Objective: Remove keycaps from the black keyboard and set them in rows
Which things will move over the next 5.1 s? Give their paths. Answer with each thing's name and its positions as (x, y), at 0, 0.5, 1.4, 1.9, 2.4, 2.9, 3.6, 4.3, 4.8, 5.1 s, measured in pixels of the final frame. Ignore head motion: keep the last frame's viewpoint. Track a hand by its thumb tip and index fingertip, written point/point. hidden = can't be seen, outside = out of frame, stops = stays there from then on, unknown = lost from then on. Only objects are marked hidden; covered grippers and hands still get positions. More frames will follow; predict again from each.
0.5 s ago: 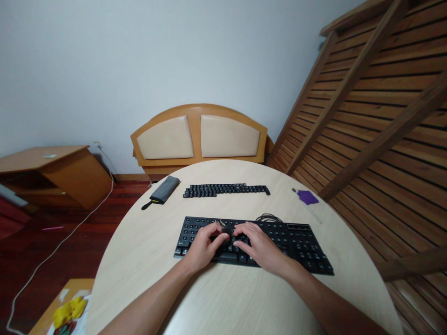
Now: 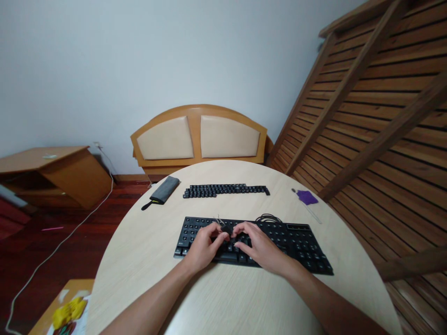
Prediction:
black keyboard: (251, 244) (251, 244) (251, 244) (251, 244) (251, 244) (251, 244) (251, 244) (245, 243) (243, 244) (242, 245)
black keycap: hidden (230, 245) (228, 243) (229, 205) (222, 195) (218, 194) stops
left hand: (228, 233)/(225, 238) (226, 231)/(223, 236) (223, 227)/(220, 234) (222, 228)/(221, 233) (222, 229)/(220, 235) (222, 229)/(220, 235) (222, 229)/(220, 235) (219, 227)/(217, 234) (222, 232)/(225, 235) (226, 234)/(226, 241)
right hand: (237, 242)/(235, 235) (232, 247)/(226, 242) (232, 245)/(228, 242) (232, 208)/(229, 205) (225, 197)/(222, 195) (221, 196)/(218, 193) (220, 197)/(217, 193) (240, 235)/(235, 223) (239, 245)/(232, 231) (237, 245)/(231, 238)

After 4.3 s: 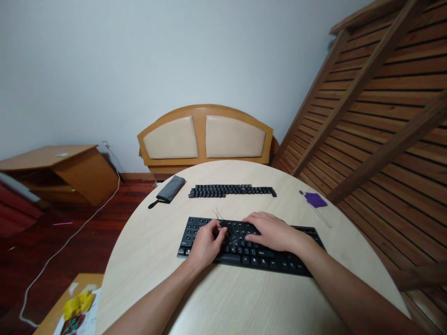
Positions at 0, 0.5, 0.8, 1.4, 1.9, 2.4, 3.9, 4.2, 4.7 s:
wire keycap puller: (223, 226) (230, 229) (233, 232) (233, 231) (229, 229) (229, 228) (227, 227) (227, 226) (228, 230)
black keycap: hidden hidden hidden hidden hidden (238, 244) (235, 243) (235, 243) (244, 213)
left hand: (225, 228)/(223, 235) (229, 233)/(232, 237) (232, 235)/(232, 242) (233, 235)/(231, 241) (231, 232)/(228, 237) stops
right hand: (247, 236)/(241, 224) (245, 247)/(238, 232) (244, 247)/(237, 239) (239, 247)/(235, 243) (239, 247)/(236, 241) (238, 248)/(237, 246) (236, 250)/(234, 247) (237, 248)/(234, 247) (242, 215)/(240, 211)

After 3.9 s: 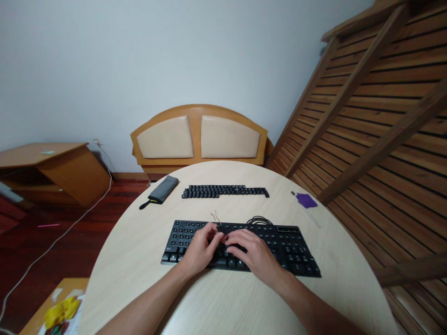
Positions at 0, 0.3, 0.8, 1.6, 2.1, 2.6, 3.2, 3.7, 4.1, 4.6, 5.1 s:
wire keycap puller: (219, 228) (219, 226) (220, 230) (220, 230) (221, 230) (221, 230) (221, 230) (222, 230) (228, 234) (225, 233) (222, 230)
black keycap: (226, 244) (226, 243) (235, 213) (222, 195) stops
left hand: (224, 233)/(221, 238) (223, 232)/(220, 238) (222, 232)/(221, 237) (221, 231)/(221, 238) (221, 231)/(221, 238) (222, 231)/(220, 238) (222, 232)/(220, 238) (221, 232)/(223, 237) (227, 241)/(229, 244) (224, 237)/(224, 244) (224, 232)/(221, 240)
right hand: (228, 250)/(225, 247) (228, 249)/(225, 248) (234, 215)/(233, 212) (225, 199)/(221, 196) (223, 198)/(220, 195) (222, 198)/(220, 194) (239, 263)/(232, 232) (228, 275)/(224, 237) (229, 258)/(227, 243) (230, 252)/(229, 247) (231, 249)/(229, 245)

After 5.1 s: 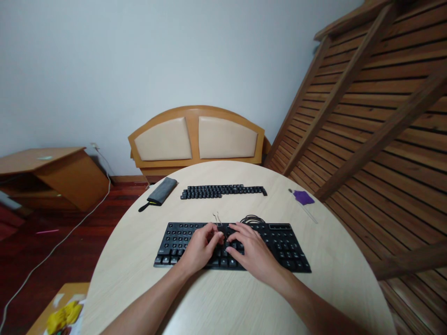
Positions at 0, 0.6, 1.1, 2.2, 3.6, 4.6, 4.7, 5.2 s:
black keycap: hidden (227, 245) (225, 245) (225, 242) (224, 195) stops
right hand: (230, 248)/(228, 243) (229, 248)/(227, 243) (228, 247)/(225, 245) (227, 245)/(226, 247) (226, 198)/(224, 196) (228, 202)/(225, 190) (230, 209)/(227, 193) (234, 259)/(230, 227)

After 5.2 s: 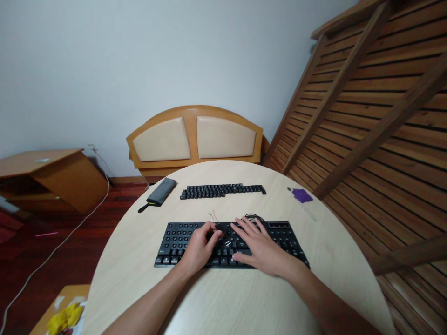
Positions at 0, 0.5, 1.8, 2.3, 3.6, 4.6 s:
right hand: (234, 258)/(230, 225) (228, 258)/(226, 229) (231, 249)/(229, 245) (231, 249)/(230, 244) (228, 253)/(230, 247) (227, 248)/(226, 245)

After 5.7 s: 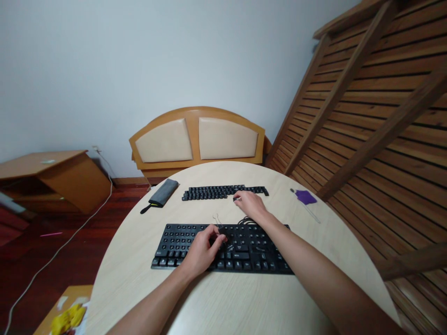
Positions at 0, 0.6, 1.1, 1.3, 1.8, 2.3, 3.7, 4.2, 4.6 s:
left hand: (224, 235)/(223, 240) (223, 235)/(222, 240) (223, 235)/(222, 240) (224, 235)/(222, 240) (223, 235)/(222, 240) (224, 236)/(221, 242) (227, 239)/(227, 234) (222, 230)/(221, 225) (224, 234)/(223, 229)
right hand: (237, 201)/(234, 198) (231, 197)/(228, 195) (231, 197)/(228, 193) (231, 198)/(228, 194) (233, 201)/(230, 191) (242, 263)/(233, 233) (234, 250)/(231, 248) (237, 239)/(235, 237) (238, 238)/(235, 237)

